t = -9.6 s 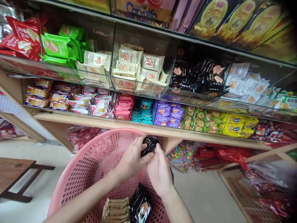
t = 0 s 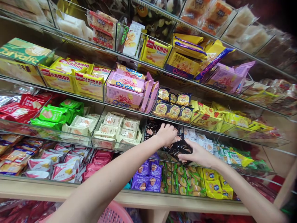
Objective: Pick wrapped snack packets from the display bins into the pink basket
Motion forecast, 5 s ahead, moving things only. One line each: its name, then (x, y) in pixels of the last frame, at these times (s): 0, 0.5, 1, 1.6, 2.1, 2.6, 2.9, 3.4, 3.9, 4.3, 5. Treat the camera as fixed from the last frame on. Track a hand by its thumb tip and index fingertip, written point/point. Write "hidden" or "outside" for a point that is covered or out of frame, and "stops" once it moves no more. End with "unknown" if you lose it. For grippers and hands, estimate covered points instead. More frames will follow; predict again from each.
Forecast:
second bunch of black snack packets: (179, 151) (180, 151) (180, 150) (181, 150) (182, 151) (189, 153) (187, 184) (137, 220) outside outside outside
left hand: (176, 139)/(175, 134) (177, 132)/(173, 130) (158, 133)/(155, 132) (166, 140)/(166, 138) (172, 146)/(174, 142) (167, 134)/(168, 132) (152, 137)/(153, 137) (152, 138)/(152, 136) (119, 188)/(126, 174) outside/(98, 213) outside/(94, 217)
right hand: (179, 155)/(177, 147) (179, 155)/(178, 148) (179, 155)/(179, 149) (179, 155)/(178, 148) (180, 155)/(181, 150) (187, 158)/(186, 149) (188, 184)/(186, 178) (141, 215)/(140, 216) (123, 219)/(121, 218) outside outside

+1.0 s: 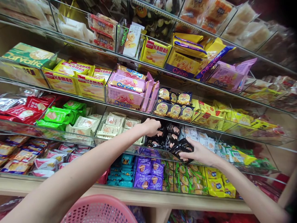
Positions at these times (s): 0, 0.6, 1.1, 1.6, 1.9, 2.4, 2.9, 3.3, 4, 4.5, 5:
second bunch of black snack packets: (181, 149) (182, 149) (183, 150) (190, 152) (189, 182) (140, 216) (123, 222) outside outside outside outside
left hand: (159, 132)/(157, 132) (167, 139)/(167, 137) (174, 145)/(176, 141) (168, 133)/(169, 132) (153, 137)/(155, 137) (153, 137)/(154, 135) (122, 185)/(128, 173) outside/(102, 210) outside/(99, 214) outside/(95, 213) outside/(94, 210)
right hand: (180, 153)/(180, 147) (180, 153)/(180, 147) (182, 154)/(182, 148) (188, 156)/(188, 147) (189, 182)/(187, 176) (144, 211)/(142, 212) (127, 216)/(125, 215) outside outside/(103, 222) outside/(100, 222) outside/(104, 220)

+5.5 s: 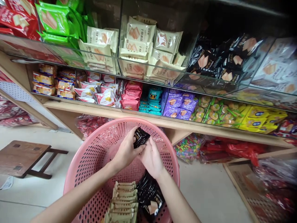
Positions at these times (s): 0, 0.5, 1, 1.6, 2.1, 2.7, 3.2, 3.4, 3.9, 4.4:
second bunch of black snack packets: (141, 138) (152, 176) (155, 196) (151, 208) (148, 205) (146, 205) (148, 211) stops
left hand: (142, 145)/(138, 127) (151, 190)/(153, 159) (150, 213)/(156, 176) outside/(159, 198) outside/(153, 208) (142, 209)/(142, 184) outside/(142, 211) outside/(142, 221) outside/(143, 222) outside
right hand: (150, 136)/(140, 131) (175, 163)/(185, 152) (174, 175)/(179, 162) (175, 189)/(185, 175) (173, 189)/(181, 177) (173, 190)/(179, 176) (172, 191)/(179, 178) (173, 192)/(179, 180) stops

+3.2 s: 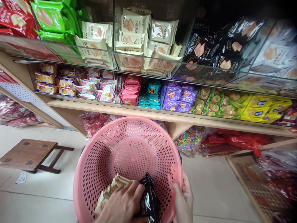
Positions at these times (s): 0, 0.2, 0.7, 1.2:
left hand: (143, 222)/(143, 196) (149, 217)/(144, 206) (143, 210)/(145, 208) (141, 212)/(144, 212)

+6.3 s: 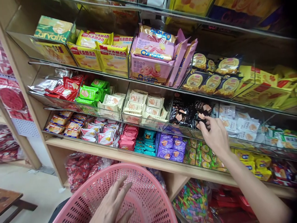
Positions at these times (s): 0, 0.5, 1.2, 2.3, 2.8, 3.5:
small purple snack packet: (179, 145) (179, 145) (179, 145) (176, 144) (173, 144) (171, 156)
left hand: (127, 209)/(131, 184) (129, 208)/(134, 184) (128, 211)/(133, 187) (115, 216)/(122, 192) (117, 218)/(122, 192) (117, 212)/(122, 188)
right hand: (201, 123)/(203, 117) (201, 124)/(203, 118) (194, 147)/(193, 139) (169, 144)/(176, 137) (170, 145)/(174, 142) (173, 159)/(178, 150)

